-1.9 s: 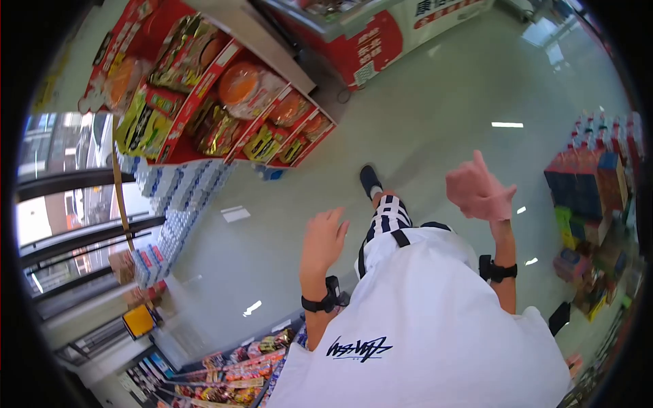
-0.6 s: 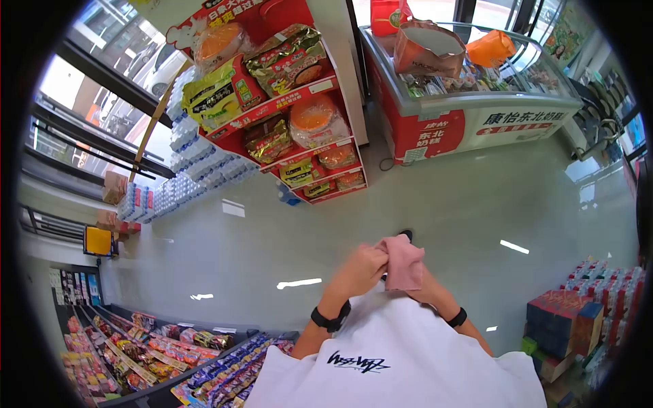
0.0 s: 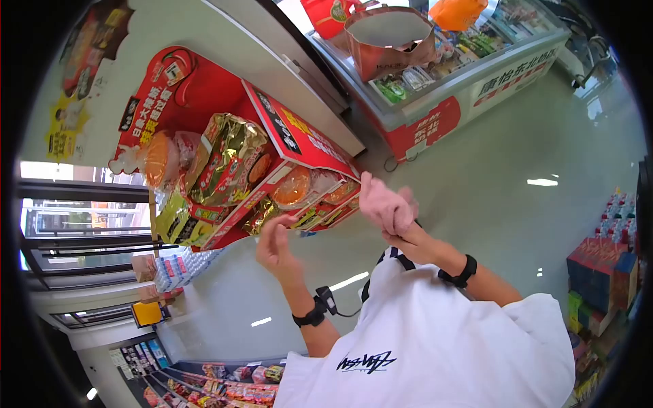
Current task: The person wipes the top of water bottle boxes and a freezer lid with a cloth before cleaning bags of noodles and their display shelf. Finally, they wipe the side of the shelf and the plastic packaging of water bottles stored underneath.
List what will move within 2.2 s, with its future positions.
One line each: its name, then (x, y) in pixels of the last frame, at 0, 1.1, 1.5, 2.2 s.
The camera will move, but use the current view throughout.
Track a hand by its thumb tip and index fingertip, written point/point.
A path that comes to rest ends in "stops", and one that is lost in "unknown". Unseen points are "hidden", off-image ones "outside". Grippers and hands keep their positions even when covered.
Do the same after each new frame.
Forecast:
pink cloth: (386, 205) (270, 89) (320, 128) (310, 121)
left hand: (280, 225)/(286, 218) (297, 104)/(282, 107) (294, 113)/(291, 122) (292, 119)/(284, 123)
right hand: (386, 237)/(376, 224) (271, 93)/(259, 105) (309, 136)/(308, 137) (296, 132)/(294, 132)

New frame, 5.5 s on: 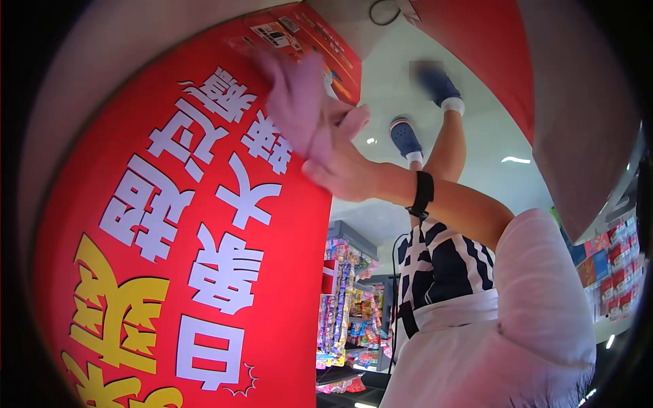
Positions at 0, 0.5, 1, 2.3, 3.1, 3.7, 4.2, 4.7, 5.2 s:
pink cloth: hidden hidden (392, 156) hidden (192, 341) (222, 329) (207, 354) (175, 375) (146, 376)

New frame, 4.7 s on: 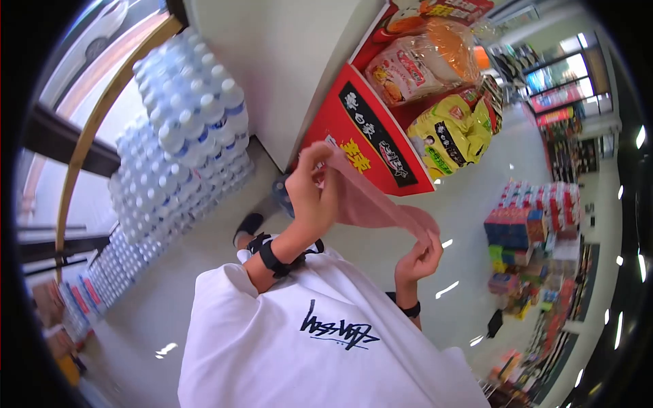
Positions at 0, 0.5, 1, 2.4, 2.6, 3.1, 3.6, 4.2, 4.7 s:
pink cloth: (369, 204) (376, 121) (373, 131) (321, 178) (323, 172) (338, 155) (321, 163) (305, 180) (332, 171)
left hand: (331, 165)/(330, 150) (371, 95)/(363, 66) (373, 119)/(362, 89) (320, 171)/(319, 155) (324, 166)/(322, 151) (338, 139)/(340, 125) (322, 149)/(317, 130) (302, 177)/(296, 164) (324, 181)/(330, 161)
right hand: (424, 237)/(431, 229) (371, 154)/(400, 148) (373, 148)/(397, 148) (318, 189)/(320, 185) (319, 186)/(321, 182) (342, 168)/(356, 160) (324, 179)/(329, 169) (299, 196)/(306, 186) (327, 189)/(337, 184)

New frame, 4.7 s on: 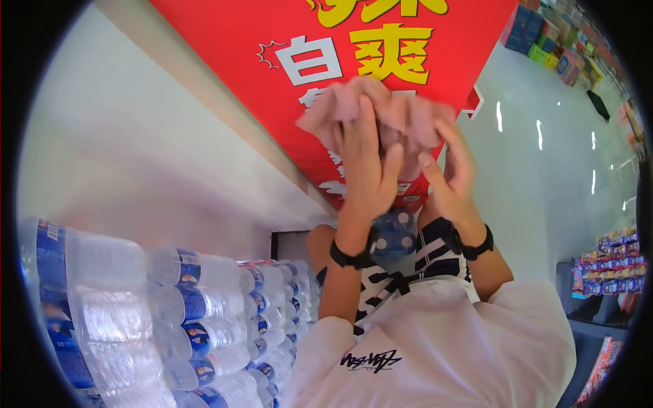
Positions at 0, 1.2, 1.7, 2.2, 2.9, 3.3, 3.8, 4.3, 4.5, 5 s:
pink cloth: (386, 115) (383, 203) (376, 176) (379, 129) (381, 201) (384, 209) (396, 208) (382, 197) (381, 201) (386, 218)
left hand: (400, 148)/(359, 101) (379, 209)/(353, 195) (353, 187)/(312, 170) (354, 124)/(304, 107) (358, 193)/(348, 192) (359, 205)/(359, 202) (379, 201)/(380, 201) (364, 189)/(360, 189) (378, 198)/(370, 195) (386, 227)/(378, 217)
right hand: (422, 155)/(424, 122) (405, 221)/(404, 198) (424, 190)/(427, 165) (407, 142)/(411, 116) (392, 222)/(383, 203) (397, 233)/(393, 208) (407, 222)/(414, 200) (396, 219)/(403, 190) (381, 228)/(384, 201) (391, 233)/(388, 225)

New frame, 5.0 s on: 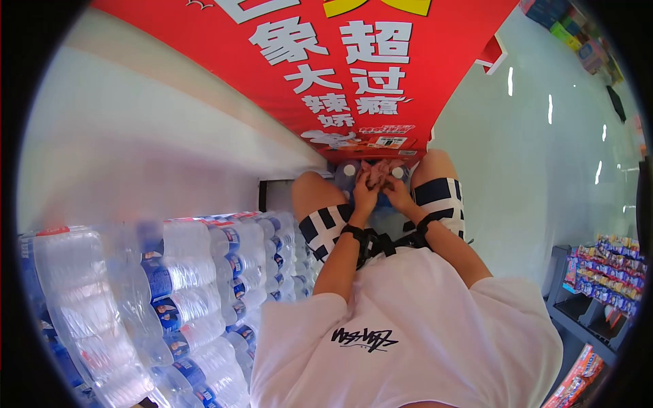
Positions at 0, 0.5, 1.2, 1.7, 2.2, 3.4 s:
pink cloth: (379, 171) (379, 174) (384, 220) (362, 194) (375, 193) (390, 183)
left hand: (378, 182)/(370, 170) (378, 183)/(371, 170) (383, 225)/(376, 220) (340, 196)/(340, 185) (358, 196)/(355, 190) (402, 208)/(394, 190)
right hand: (383, 189)/(380, 179) (382, 189)/(379, 180) (388, 224)/(392, 217) (415, 197)/(403, 186) (402, 190)/(394, 184) (396, 198)/(391, 182)

